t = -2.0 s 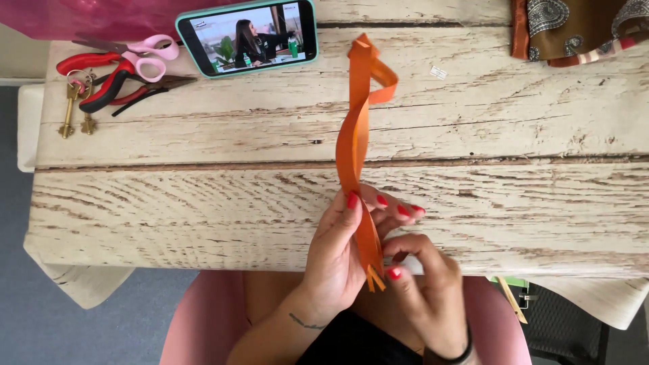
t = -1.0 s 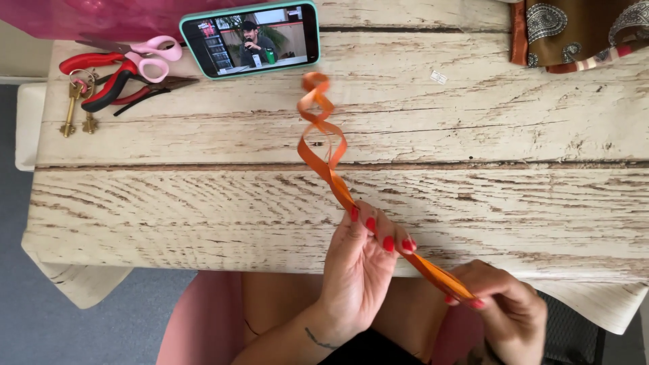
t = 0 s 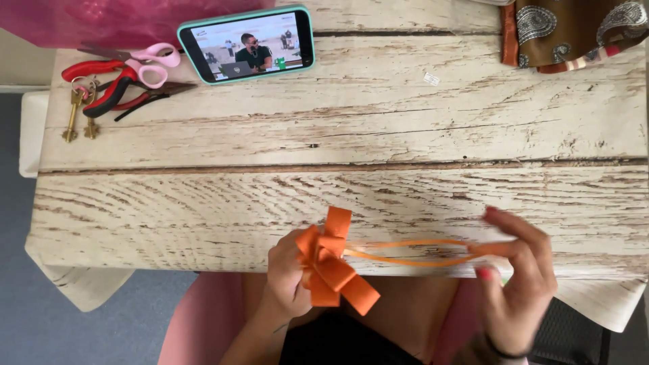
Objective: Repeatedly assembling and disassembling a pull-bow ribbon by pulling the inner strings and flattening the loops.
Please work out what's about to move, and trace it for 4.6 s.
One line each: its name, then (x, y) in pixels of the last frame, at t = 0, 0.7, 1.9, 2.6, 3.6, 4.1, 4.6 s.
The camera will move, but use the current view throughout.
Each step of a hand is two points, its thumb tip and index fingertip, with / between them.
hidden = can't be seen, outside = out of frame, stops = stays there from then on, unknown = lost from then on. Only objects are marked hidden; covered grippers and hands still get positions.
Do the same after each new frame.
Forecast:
orange pull-bow ribbon: (331, 264) (394, 281) (488, 212) (232, 180) (274, 210) (375, 265) (423, 234)
left hand: (322, 260)/(332, 263) (365, 279)/(357, 293) (383, 285)/(379, 292) (275, 223)/(305, 241) (282, 215)/(296, 237) (366, 257)/(352, 268) (355, 238)/(376, 247)
right hand: (489, 267)/(473, 249) (439, 294)/(420, 286) (648, 156)/(637, 154) (372, 269)/(361, 287) (631, 272)/(608, 313) (434, 285)/(407, 270) (482, 221)/(472, 221)

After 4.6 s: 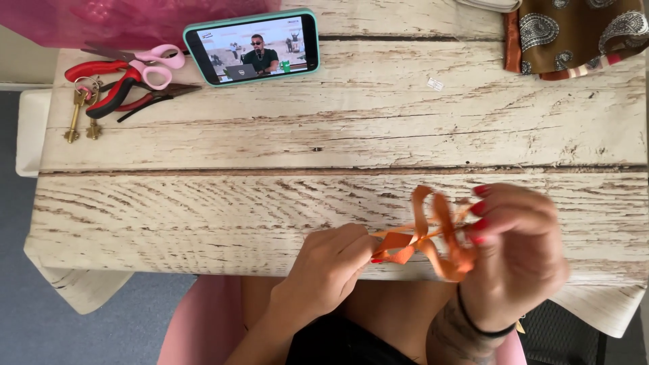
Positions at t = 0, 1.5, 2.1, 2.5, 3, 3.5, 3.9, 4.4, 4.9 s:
orange pull-bow ribbon: (426, 239) (299, 193) (379, 256) (389, 259) (468, 211) (414, 217) (279, 150) (289, 208) (359, 268)
left hand: (357, 242)/(378, 251) (316, 207)/(319, 226) (362, 257)/(367, 267) (380, 259)/(390, 267) (382, 271)/(370, 282) (368, 263)/(372, 283) (317, 234)/(336, 253) (309, 228)/(308, 256) (336, 274)/(342, 274)
right hand: (487, 227)/(476, 226) (529, 276)/(513, 287) (481, 260)/(474, 247) (412, 248)/(410, 249) (575, 157)/(582, 165) (562, 165)/(569, 136) (378, 270)/(364, 251) (515, 252)/(499, 251) (491, 264)/(488, 246)

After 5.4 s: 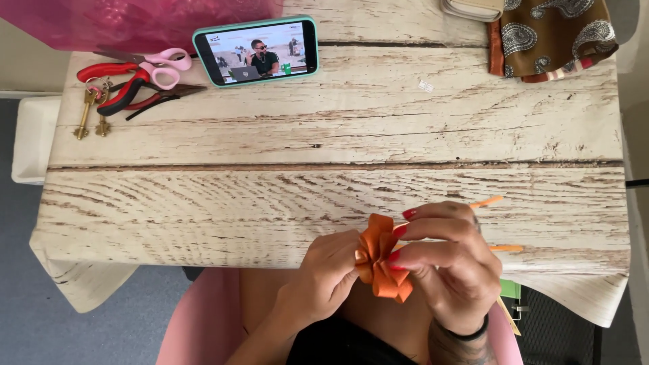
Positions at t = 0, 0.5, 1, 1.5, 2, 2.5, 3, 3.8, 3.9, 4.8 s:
orange pull-bow ribbon: (381, 259) (446, 195) (386, 199) (246, 175) (307, 218) (354, 267) (374, 278) (469, 223) (470, 222) (338, 210)
left hand: (367, 259)/(354, 270) (375, 262)/(368, 277) (351, 267)/(357, 282) (297, 266)/(316, 277) (307, 248)/(321, 266) (334, 269)/(331, 277) (369, 268)/(358, 280) (336, 234)/(336, 255) (338, 237)/(339, 252) (300, 246)/(304, 275)
right hand: (411, 259)/(397, 255) (552, 153)/(561, 162) (475, 157)/(465, 143) (350, 279)/(340, 253) (488, 295)/(475, 309) (560, 253)/(577, 229) (407, 287)/(386, 276) (575, 180)/(585, 191) (585, 178)/(593, 185) (437, 258)/(420, 250)

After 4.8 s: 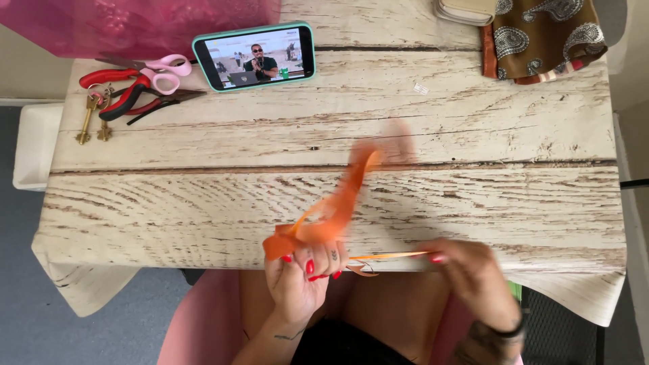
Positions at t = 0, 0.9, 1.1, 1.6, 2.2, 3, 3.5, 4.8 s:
orange pull-bow ribbon: (337, 211) (362, 276) (370, 271) (468, 224) (319, 195) (344, 282) (368, 285) (161, 212)
left hand: (298, 245)/(303, 275) (344, 274)/(363, 261) (353, 272)/(360, 276) (376, 272)/(368, 280) (316, 267)/(333, 290) (326, 283)/(322, 289) (356, 278)/(355, 283) (274, 282)/(294, 308)
right hand: (435, 258)/(418, 251) (386, 275)/(362, 249) (398, 274)/(379, 263) (567, 206)/(559, 210) (359, 285)/(346, 256) (516, 248)/(527, 217) (388, 288)/(375, 278) (377, 287)/(356, 282)

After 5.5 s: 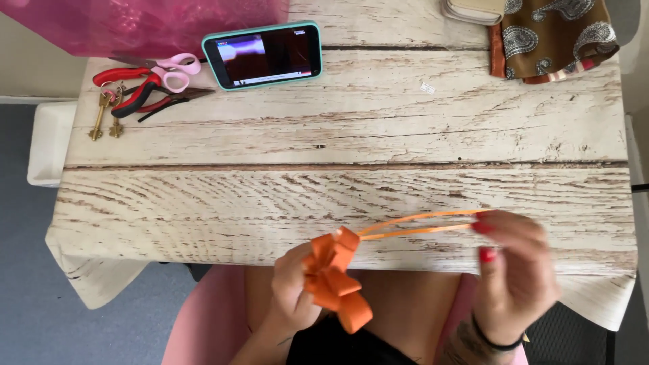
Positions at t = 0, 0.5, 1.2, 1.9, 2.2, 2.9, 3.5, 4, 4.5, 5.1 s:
orange pull-bow ribbon: (334, 277) (355, 235) (434, 176) (333, 206) (317, 211) (358, 229) (447, 179) (398, 165) (317, 182) (319, 249)
left hand: (313, 283)/(317, 259) (343, 230)/(361, 242) (347, 226)/(352, 228) (280, 215)/(308, 231) (304, 215)/(322, 216) (340, 233)/(368, 244) (353, 223)/(350, 233) (339, 230)/(344, 244) (302, 238)/(311, 258) (305, 244)/(315, 237)
right hand: (489, 247)/(486, 235) (374, 229)/(369, 225) (529, 155)/(522, 143) (418, 249)/(406, 245) (515, 230)/(492, 222) (378, 222)/(370, 216) (527, 152)/(526, 156) (415, 210)/(430, 164) (401, 253)/(382, 257) (491, 228)/(484, 199)

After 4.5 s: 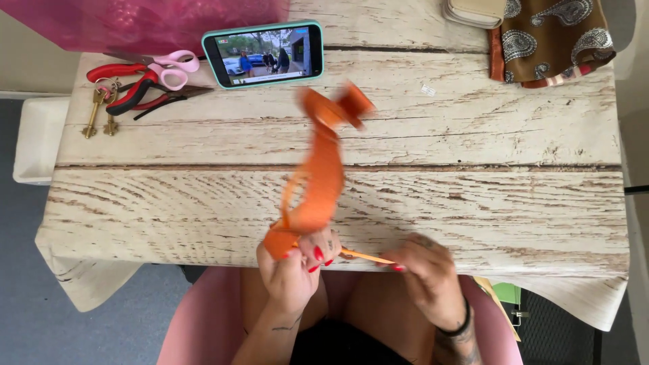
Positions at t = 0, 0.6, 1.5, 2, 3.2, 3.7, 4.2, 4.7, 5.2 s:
orange pull-bow ribbon: (320, 182) (322, 250) (455, 237) (493, 267) (258, 244) (356, 271) (377, 274) (478, 261) (348, 207)
left hand: (306, 239)/(315, 260) (307, 245)/(317, 238) (366, 255)/(341, 258) (381, 275)/(362, 272) (266, 232)/(279, 254) (347, 267)/(359, 276) (358, 282)/(345, 279) (378, 268)/(358, 270) (327, 272)/(346, 296)
right hand: (403, 255)/(384, 258) (495, 230)/(487, 202) (528, 206)/(537, 213) unknown

